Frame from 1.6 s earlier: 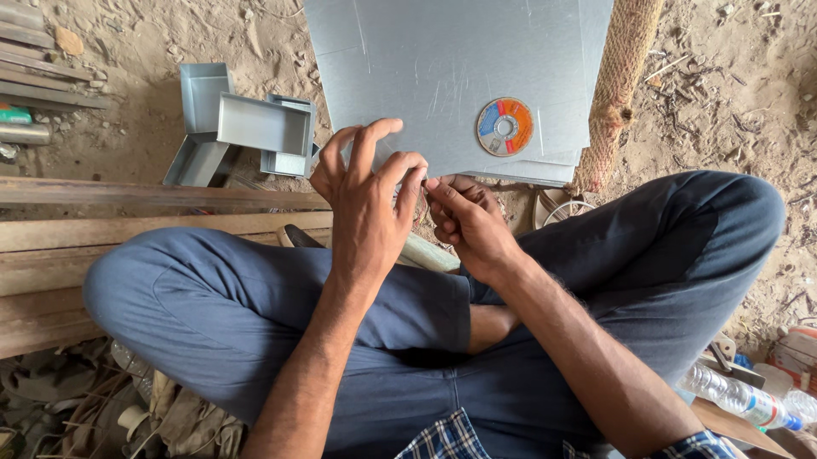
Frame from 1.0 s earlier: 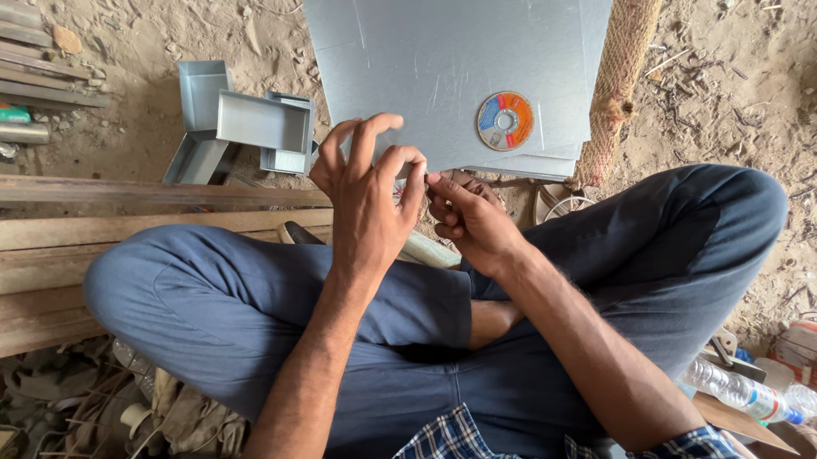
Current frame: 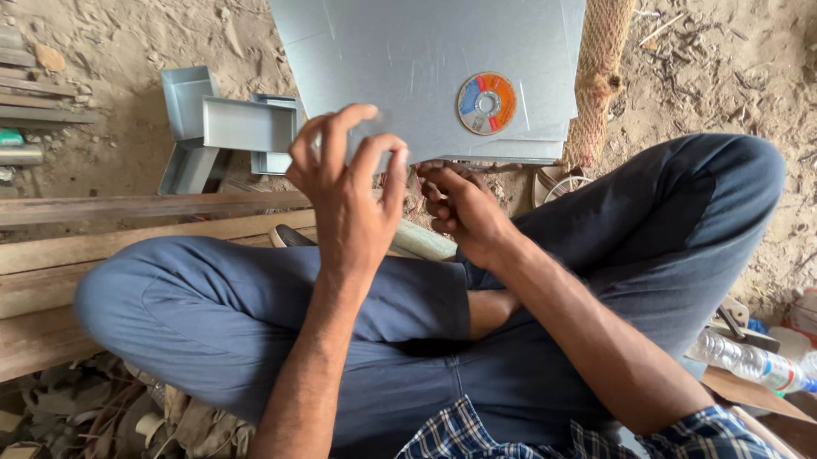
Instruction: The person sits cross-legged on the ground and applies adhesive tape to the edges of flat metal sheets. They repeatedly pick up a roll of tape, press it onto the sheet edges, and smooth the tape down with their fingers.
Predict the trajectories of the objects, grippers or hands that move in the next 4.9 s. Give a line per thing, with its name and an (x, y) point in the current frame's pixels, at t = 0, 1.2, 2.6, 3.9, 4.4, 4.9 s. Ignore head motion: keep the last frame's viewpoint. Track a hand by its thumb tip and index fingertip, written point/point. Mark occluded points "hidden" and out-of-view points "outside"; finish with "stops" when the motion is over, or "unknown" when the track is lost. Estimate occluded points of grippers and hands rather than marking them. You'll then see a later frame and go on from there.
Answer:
scribed flat metal sheet: (428, 70) (426, 97) (433, 94) (420, 96) stops
left hand: (404, 153)/(396, 153) (378, 181)/(337, 157) (332, 202)/(348, 194) (329, 203)/(335, 197) stops
right hand: (429, 174)/(428, 184) (454, 120)/(438, 51) (405, 226)/(387, 185) (390, 223)/(377, 168) stops

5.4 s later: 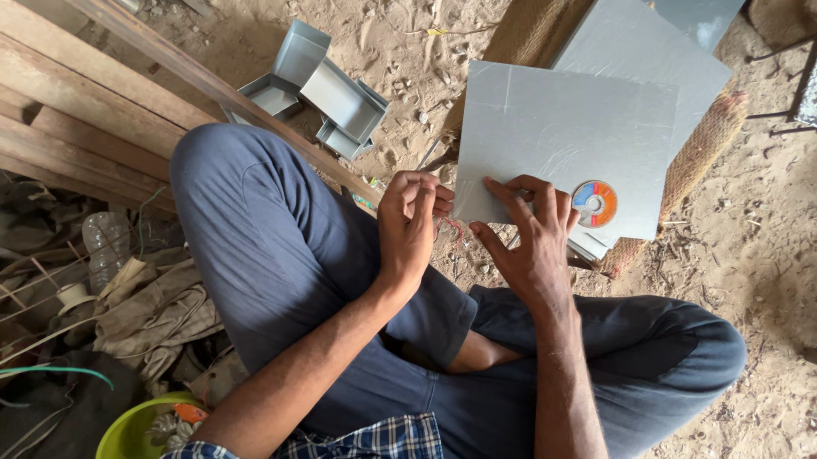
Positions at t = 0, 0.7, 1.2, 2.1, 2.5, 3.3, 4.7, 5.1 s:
scribed flat metal sheet: (566, 152) (568, 150) (569, 148) (573, 146) (571, 147) (585, 161) (576, 153) (576, 154)
left hand: (430, 180)/(437, 185) (432, 180)/(440, 184) (436, 183)/(441, 184) (436, 179)/(439, 177) (435, 179)/(438, 174) (448, 159)/(451, 177) (431, 142)/(447, 160) (433, 143)/(447, 160)
right hand: (468, 231)/(491, 183) (466, 230)/(494, 181) (469, 229)/(496, 177) (470, 225)/(495, 178) (465, 229)/(500, 173) (474, 236)/(512, 180) (472, 231)/(497, 184) (471, 232)/(497, 184)

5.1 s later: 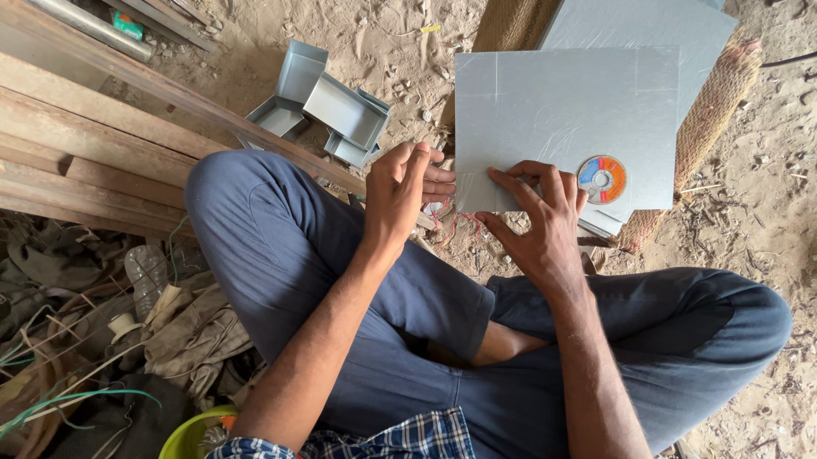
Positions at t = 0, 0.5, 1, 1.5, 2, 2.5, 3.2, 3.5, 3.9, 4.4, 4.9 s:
orange and blue disc: (601, 179) (601, 179) (601, 179) (599, 173) (602, 181) (599, 181) (594, 189) (623, 197) (650, 166) (642, 164) (617, 164)
left hand: (423, 144)/(441, 158) (439, 165)/(448, 170) (474, 180)/(466, 189) (486, 188)/(482, 186) (487, 192)/(484, 189) stops
right hand: (476, 224)/(493, 173) (477, 222)/(495, 171) (473, 217)/(492, 168) (557, 186)/(592, 153) (587, 190)/(628, 174) (580, 197)/(602, 182) (577, 210)/(613, 187) (627, 198)/(631, 189) (657, 169)/(657, 162) (652, 166)/(649, 161) (630, 164)/(627, 159)

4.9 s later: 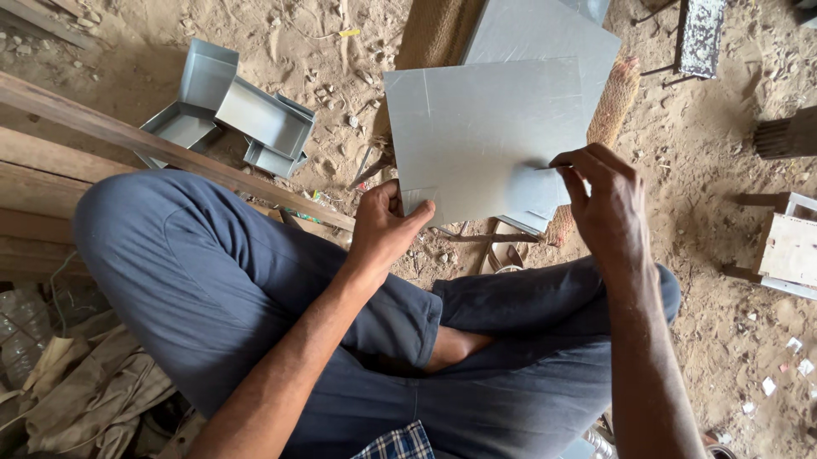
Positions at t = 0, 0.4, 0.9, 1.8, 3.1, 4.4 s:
scribed flat metal sheet: (488, 140) (487, 141) (487, 139) (490, 126) (451, 131) (466, 134)
orange and blue disc: (549, 167) (516, 171) (441, 189) (499, 223) (453, 187) (453, 187)
small square metal piece: (420, 201) (420, 202) (418, 204) (421, 196) (394, 200) (407, 202)
left hand: (432, 206)/(429, 199) (432, 206)/(425, 208) (429, 208)/(422, 209) (431, 200)/(400, 192) (404, 201)/(376, 193) (362, 202)/(387, 193)
right hand: (561, 167)/(558, 162) (524, 170)/(520, 165) (454, 192)/(451, 185) (494, 222)/(503, 212) (408, 225)/(395, 188) (399, 236)/(401, 187)

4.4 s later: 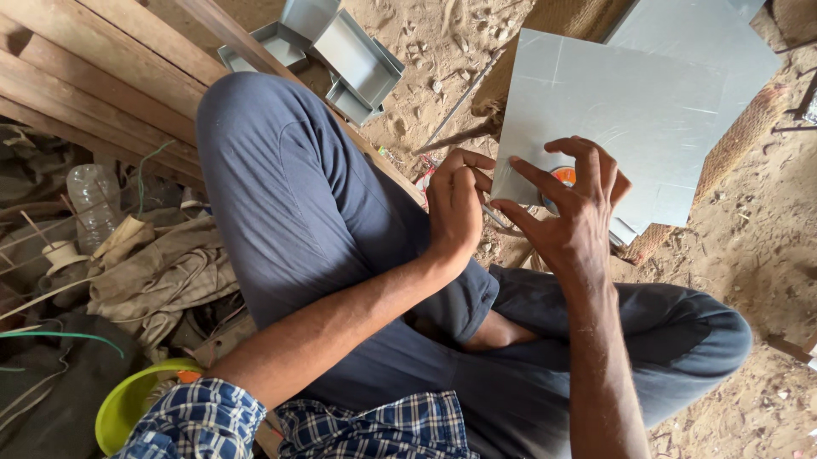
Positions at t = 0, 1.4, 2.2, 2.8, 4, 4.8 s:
scribed flat metal sheet: (608, 128) (628, 118) (627, 120) (629, 120) (599, 122) (667, 141)
orange and blue disc: (562, 182) (589, 199) (559, 232) (585, 184) stops
small square metal piece: (513, 182) (534, 166) (537, 165) (539, 164) (530, 174) (534, 177)
left hand: (464, 169)/(491, 168) (531, 177)/(534, 175) (537, 179)/(534, 182) (537, 174)/(531, 182) (508, 175)/(506, 161) (433, 171)/(421, 149)
right hand: (492, 214)/(514, 165) (576, 198)/(606, 180) (547, 217)/(560, 224) (535, 204)/(575, 147) (541, 221)/(570, 177) (538, 226)/(568, 179)

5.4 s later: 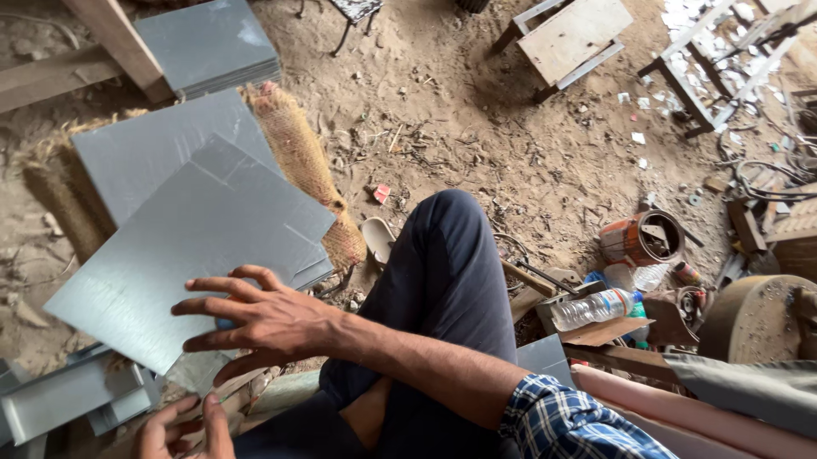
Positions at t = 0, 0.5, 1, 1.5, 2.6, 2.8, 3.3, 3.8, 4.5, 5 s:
scribed flat metal sheet: (188, 255) (185, 262) (179, 254) (177, 257) (175, 267) (183, 277) (174, 261) (159, 262) (156, 260) (152, 261)
orange and blue disc: (226, 320) (226, 320) (226, 320) (226, 320) (226, 320) (226, 320) (222, 307) (235, 316) (198, 308) (196, 306)
small square metal piece: (195, 371) (195, 371) (195, 371) (195, 371) hidden hidden (194, 352) (187, 348) stops
left hand: (212, 397)/(188, 406) (213, 393)/(190, 403) (193, 398)/(171, 408) (184, 398)/(168, 413) (185, 383)/(183, 374) (185, 370)/(191, 360) (192, 347)/(190, 347) (184, 343)/(187, 339) stops
right hand: (227, 389)/(187, 352) (222, 383)/(181, 350) (210, 387)/(170, 351) (207, 385)/(168, 348) (214, 381)/(172, 353) (214, 390)/(171, 358) (207, 325)/(177, 278) (206, 340)/(192, 305) (167, 336)/(158, 308) (166, 333)/(158, 305)

